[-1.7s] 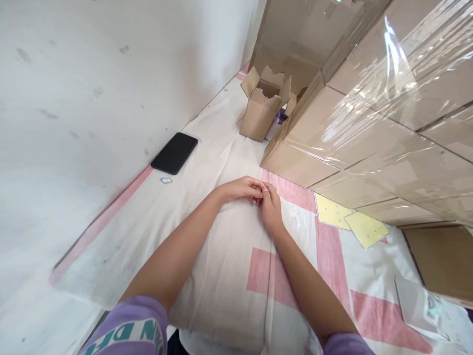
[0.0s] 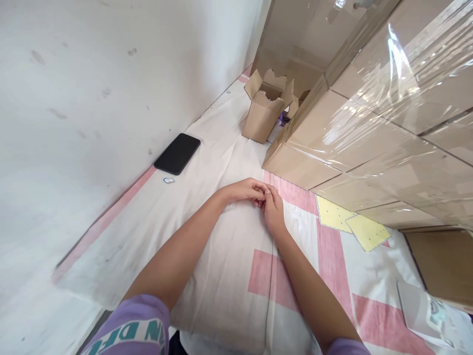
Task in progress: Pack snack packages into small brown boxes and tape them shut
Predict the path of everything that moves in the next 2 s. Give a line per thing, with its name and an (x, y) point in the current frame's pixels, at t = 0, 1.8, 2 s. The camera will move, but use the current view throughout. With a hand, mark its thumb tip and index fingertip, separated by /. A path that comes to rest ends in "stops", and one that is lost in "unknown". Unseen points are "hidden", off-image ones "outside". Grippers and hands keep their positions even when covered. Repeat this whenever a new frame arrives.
long brown cardboard box: (266, 108) (241, 89) (240, 89)
purple and white soft package: (283, 118) (283, 118) (284, 101)
left hand: (264, 200)/(271, 199) (237, 117)/(233, 110) (245, 126)/(229, 101)
right hand: (267, 188)/(258, 187) (244, 113)/(250, 110) (260, 114)/(276, 113)

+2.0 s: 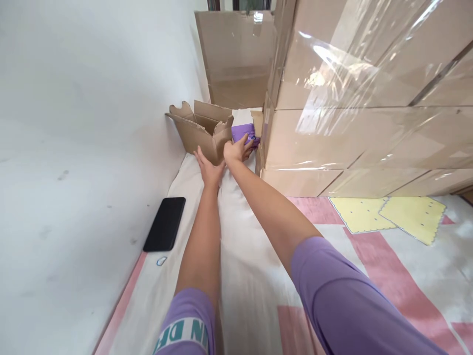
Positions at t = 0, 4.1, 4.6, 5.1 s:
long brown cardboard box: (201, 132) (471, 326) stops

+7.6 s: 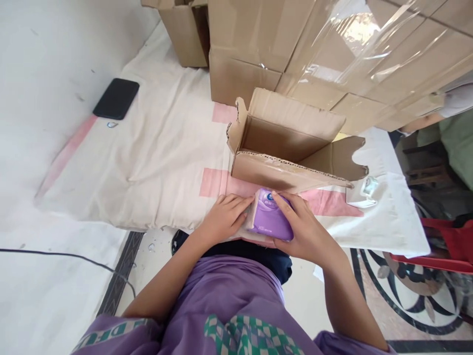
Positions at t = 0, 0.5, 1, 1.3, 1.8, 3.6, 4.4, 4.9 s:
long brown cardboard box: (292, 147) (292, 147) (281, 153) (293, 176) (286, 182) (309, 210) (316, 211) (305, 194)
purple and white soft package: (271, 215) (290, 228) (421, 93) (283, 162) (253, 167) (276, 186) (309, 193) (309, 193)
left hand: (246, 213)/(254, 199) (245, 230)/(260, 221) (248, 164)/(254, 161) (247, 193)/(258, 194) (240, 190)/(241, 187) (254, 212)/(257, 205) (255, 219)/(258, 195) (258, 182)/(248, 144)
right hand: (273, 233)/(270, 194) (298, 248)/(301, 201) unknown

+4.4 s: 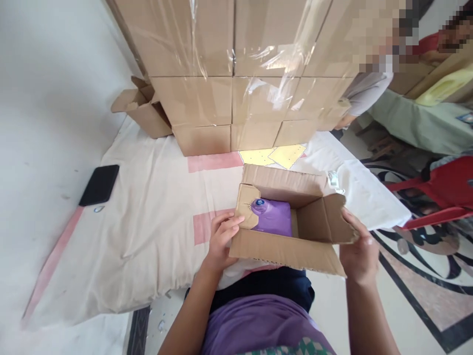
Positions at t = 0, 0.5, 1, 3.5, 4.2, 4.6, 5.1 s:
long brown cardboard box: (290, 222) (275, 208) (267, 213) (233, 194) stops
left hand: (245, 250)/(238, 228) (237, 216)/(218, 189) (255, 235)/(255, 208) (336, 200)/(336, 169) stops

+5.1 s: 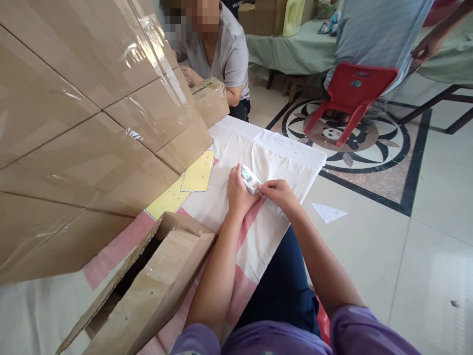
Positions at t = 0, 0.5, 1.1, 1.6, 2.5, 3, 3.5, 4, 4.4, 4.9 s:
left hand: (262, 189)/(239, 164) (262, 189)/(240, 164) (261, 189)/(241, 164) (260, 190)/(242, 164) (261, 188)/(242, 165) (259, 191)/(243, 165) (259, 191)/(242, 165) (262, 190)/(241, 165) (262, 188)/(243, 166) (277, 237)/(258, 202)
right hand: (257, 186)/(258, 193) (257, 187)/(261, 194) (256, 189)/(260, 195) (256, 188)/(260, 194) (258, 187)/(261, 196) (256, 192)/(259, 196) (259, 193)/(261, 196) (260, 196)/(263, 201) (260, 193)/(261, 199) (267, 220)/(264, 228)

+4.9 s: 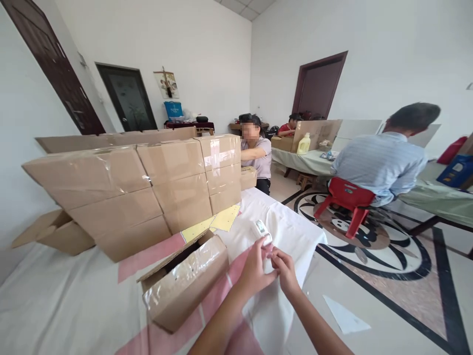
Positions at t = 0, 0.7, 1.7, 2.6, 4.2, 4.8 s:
long brown cardboard box: (186, 281) (186, 281) (194, 271) (200, 264) (264, 193) (241, 198)
small brown box with open flaps: (63, 235) (63, 235) (63, 235) (63, 235) (63, 235) (18, 237)
strip of clear tape: (269, 250) (242, 318) (209, 244) (202, 250) hidden hidden
left hand: (278, 269)/(268, 238) (241, 326)/(233, 303) (191, 283)/(184, 261) (189, 284)/(183, 260) (141, 335)/(142, 306) (65, 238)/outside
right hand: (272, 253)/(269, 261) (248, 320)/(244, 310) (211, 242)/(212, 245) (211, 254)/(206, 225) (264, 202)/(280, 194) (64, 277)/(58, 267)

